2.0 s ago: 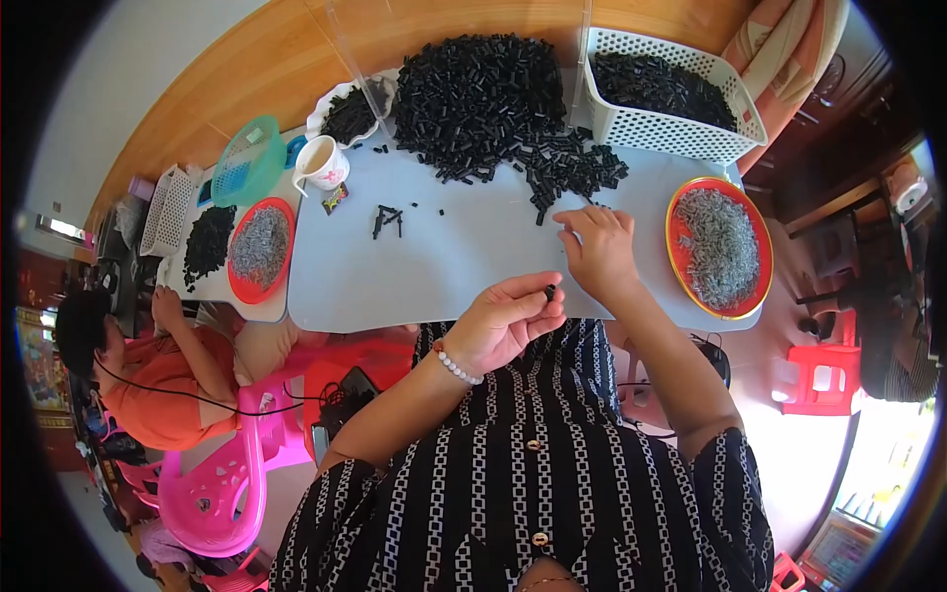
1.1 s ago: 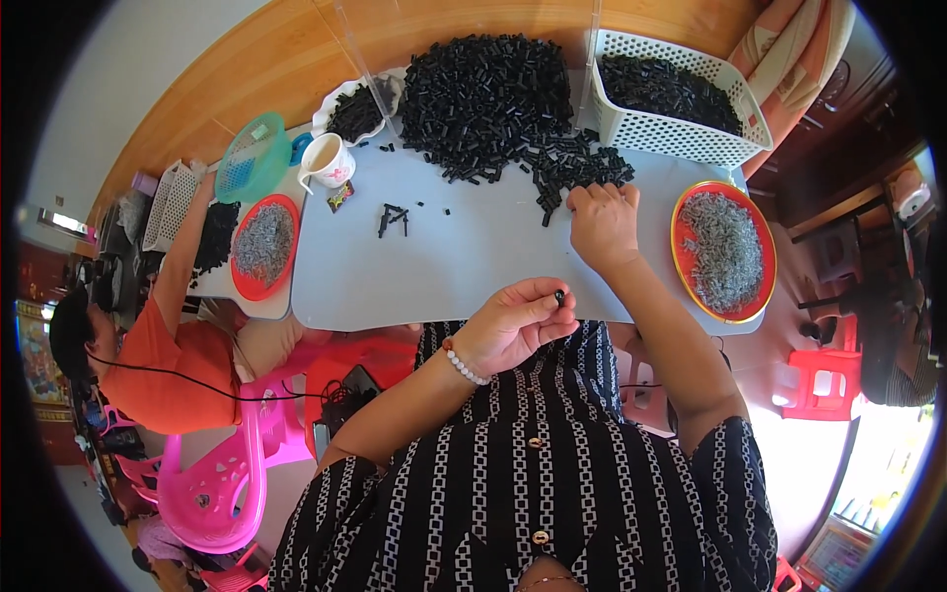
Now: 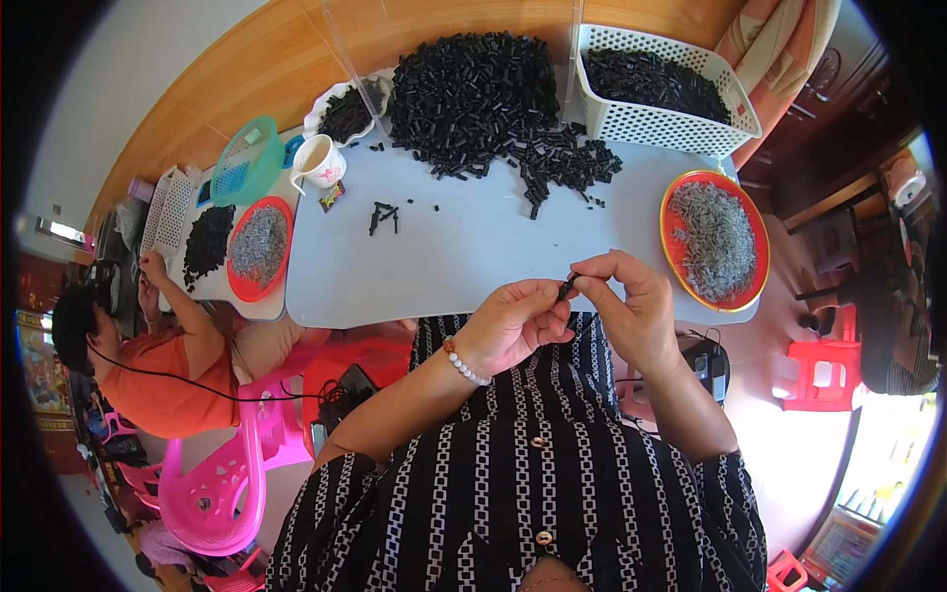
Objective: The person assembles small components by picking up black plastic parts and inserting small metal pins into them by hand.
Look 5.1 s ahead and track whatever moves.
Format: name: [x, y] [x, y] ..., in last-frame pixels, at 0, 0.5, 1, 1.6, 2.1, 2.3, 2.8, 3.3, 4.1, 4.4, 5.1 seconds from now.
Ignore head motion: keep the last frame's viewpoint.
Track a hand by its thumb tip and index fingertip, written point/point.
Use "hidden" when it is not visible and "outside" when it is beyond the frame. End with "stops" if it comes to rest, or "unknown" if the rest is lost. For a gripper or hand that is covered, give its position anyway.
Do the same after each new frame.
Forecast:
black plastic housing: [564, 290] [563, 295] [570, 296] [566, 293] [564, 293] [564, 293] [565, 289] [567, 298] [614, 181] hidden hidden
black plastic housing: hidden hidden hidden hidden hidden hidden hidden hidden hidden [523, 209] [538, 243]
left hand: [543, 283]/[565, 294] [545, 286]/[564, 302] [551, 286]/[566, 305] [548, 286]/[562, 304] [550, 286]/[562, 304] [548, 285]/[562, 302] [546, 284]/[564, 288] [550, 290]/[566, 295] [551, 256]/[549, 232] [535, 216]/[531, 204] [526, 235]/[525, 230]
right hand: [580, 284]/[577, 273] [584, 287]/[577, 285] [579, 291]/[574, 284] [580, 290]/[574, 282] [578, 286]/[570, 279] [576, 289]/[569, 277] [568, 300]/[569, 267] [575, 305]/[565, 281] [614, 194]/[614, 169] [678, 98]/[675, 66] [682, 235]/[678, 234]

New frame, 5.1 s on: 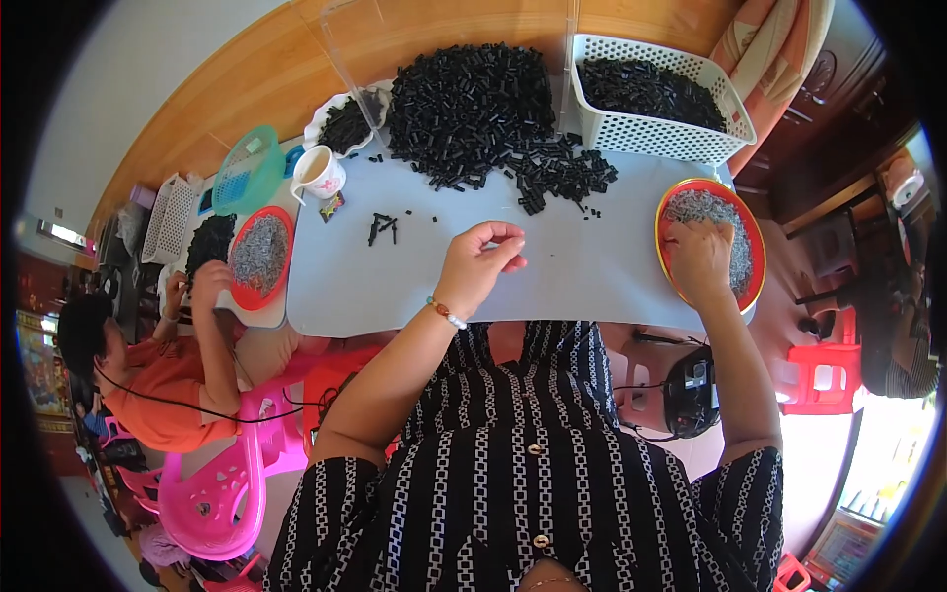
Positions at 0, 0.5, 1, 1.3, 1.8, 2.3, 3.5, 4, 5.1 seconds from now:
black plastic housing: [534, 252] [547, 285] [561, 295] [568, 301] [561, 301] [554, 300] [564, 317] [567, 315] [563, 306]
left hand: [522, 245]/[521, 239] [543, 292]/[552, 272] [544, 298]/[563, 284] [560, 302]/[572, 293] [545, 301]/[561, 297] [542, 301]/[557, 297] [552, 320]/[568, 316] [555, 318]/[572, 315] [546, 310]/[564, 303]
right hand: [678, 242]/[674, 241] [680, 238]/[675, 231] [664, 246]/[656, 237] [584, 296]/[579, 292] [575, 303]/[553, 288] [618, 184]/[608, 151] [595, 238]/[600, 233] [590, 227]/[598, 224] [579, 293]/[571, 282]

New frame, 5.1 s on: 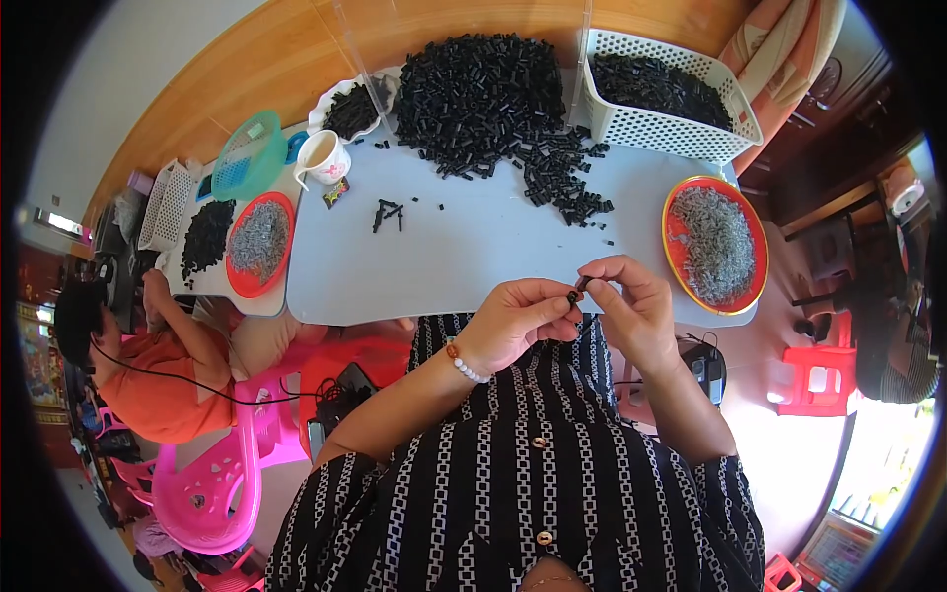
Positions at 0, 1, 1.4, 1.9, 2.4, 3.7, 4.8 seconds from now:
small black plastic insert: [583, 283] [578, 291] [580, 292] [582, 293] [585, 294] [579, 302] [576, 297]
right hand: [591, 285]/[583, 274] [588, 293]/[581, 290] [589, 294]/[585, 287] [586, 291]/[587, 287] [591, 285]/[589, 281] [588, 295]/[577, 293] [580, 311]/[574, 292]

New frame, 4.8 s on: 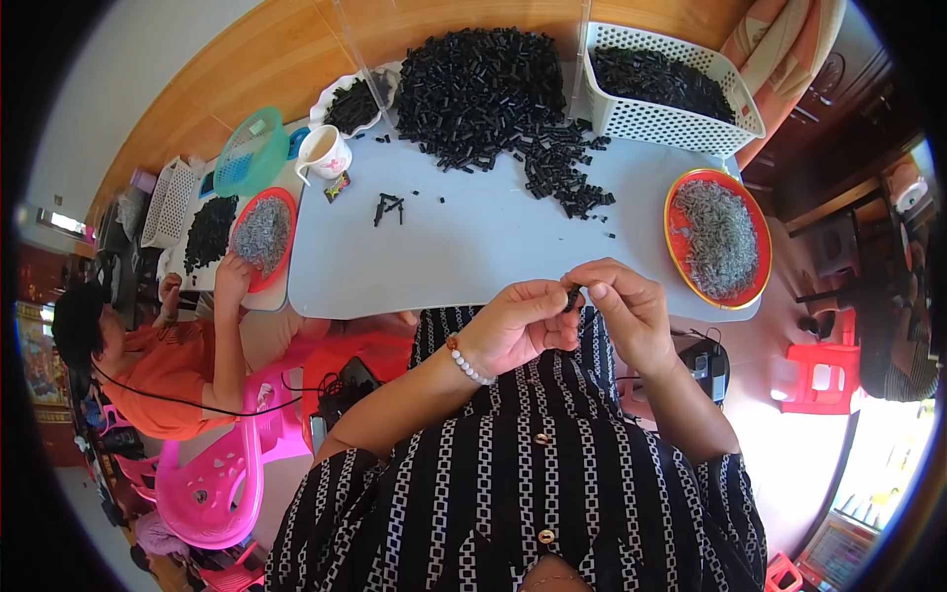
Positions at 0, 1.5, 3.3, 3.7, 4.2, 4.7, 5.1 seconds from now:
black plastic housing: hidden hidden [520, 245] [533, 264] [538, 264] [567, 274] [572, 284]
left hand: [554, 298]/[569, 304] [549, 278]/[556, 272] [518, 251]/[521, 239] [531, 268]/[535, 258] [535, 272]/[539, 259] [560, 282]/[571, 268] [563, 289]/[577, 278]
right hand: [580, 303]/[574, 284] [662, 148]/[655, 123] [696, 222]/[693, 219] [701, 225]/[699, 220] [700, 227]/[697, 216] [664, 242]/[661, 235] [594, 284]/[597, 284]

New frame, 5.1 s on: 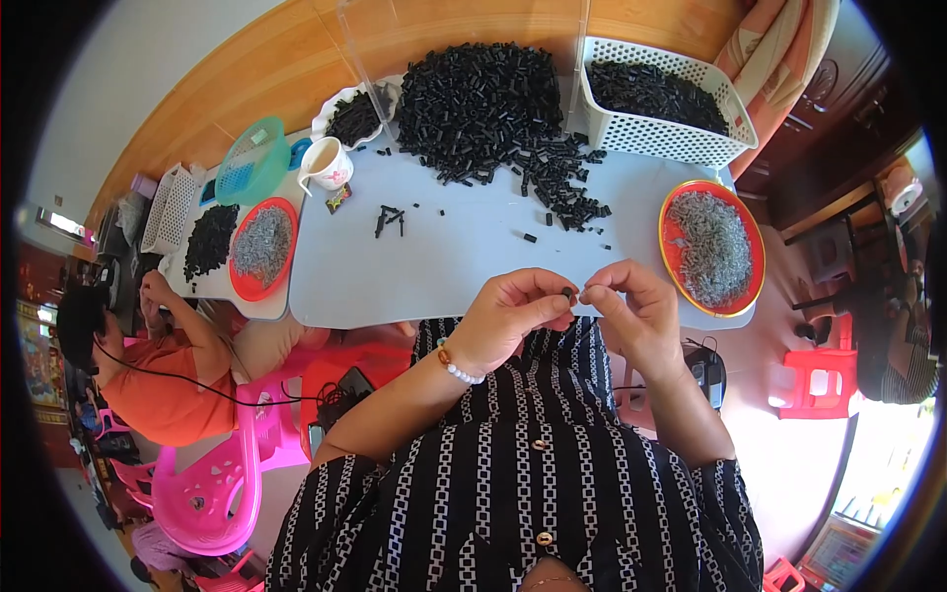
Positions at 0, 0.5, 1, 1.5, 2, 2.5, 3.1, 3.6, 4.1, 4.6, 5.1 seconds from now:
black plastic housing: [568, 295] [558, 292] [568, 303] [572, 327] [565, 315] [561, 299] [568, 300] [569, 307] [570, 300] [572, 296] [572, 305]
small black plastic insert: hidden hidden hidden hidden hidden [598, 220] [574, 292] [577, 302] [572, 294] [577, 289] [575, 300]
left hand: [560, 299]/[573, 288] [538, 291]/[553, 280] [551, 302]/[568, 297] [557, 325]/[572, 316] [548, 317]/[564, 309] [546, 305]/[564, 295] [552, 306]/[570, 297] [563, 314]/[571, 300] stops
right hand: [590, 294]/[593, 294] [589, 300]/[586, 299] [585, 308]/[586, 298] [588, 321]/[583, 308] [602, 223]/[598, 215] [605, 225]/[606, 221] [588, 293]/[582, 284] [594, 302]/[589, 295] [585, 303]/[577, 287] [586, 296]/[578, 280] [585, 309]/[579, 292]

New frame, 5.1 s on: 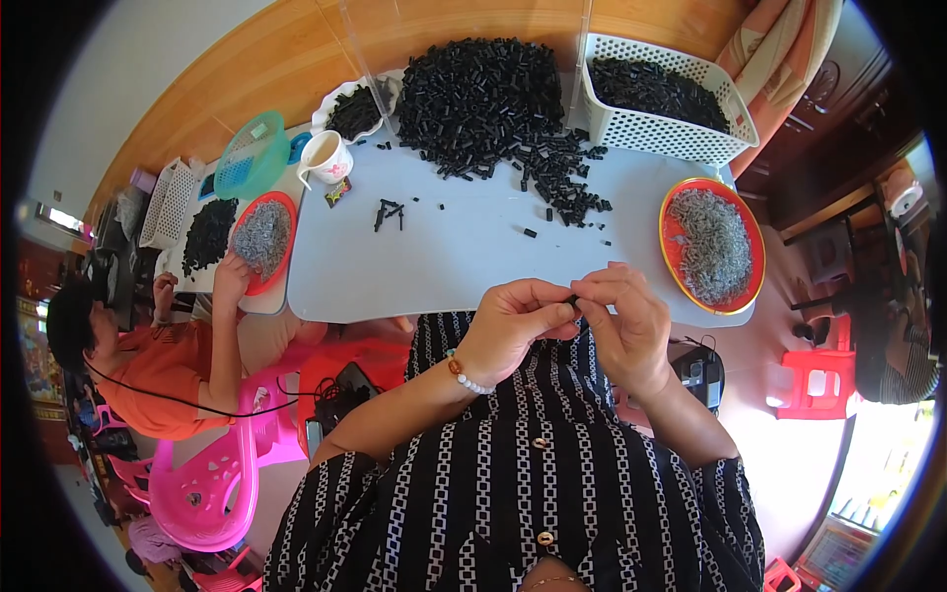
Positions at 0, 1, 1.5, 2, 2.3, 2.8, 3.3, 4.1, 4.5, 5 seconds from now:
black plastic housing: [573, 300] [575, 308] [569, 302] [636, 169] hidden hidden hidden hidden hidden hidden
black plastic housing: [530, 232] [530, 232] [530, 232] [530, 232] [530, 233] [518, 237] [549, 275] [572, 291] [556, 282] [554, 287]
left hand: [559, 306]/[568, 293] [556, 303]/[572, 309] [550, 300]/[569, 304] [542, 281]/[546, 270] [536, 245]/[533, 232] [522, 246]/[523, 236] [534, 279]/[547, 266] [560, 294]/[572, 284] [539, 285]/[558, 277] [539, 290]/[562, 282]
right hand: [586, 305]/[580, 287] [579, 318]/[572, 293] [565, 316]/[569, 285] [630, 186]/[637, 161] [673, 96]/[683, 62] [675, 228]/[674, 227] [682, 233]/[680, 234] [593, 292]/[590, 290] [616, 238]/[612, 228] [622, 211]/[623, 211]

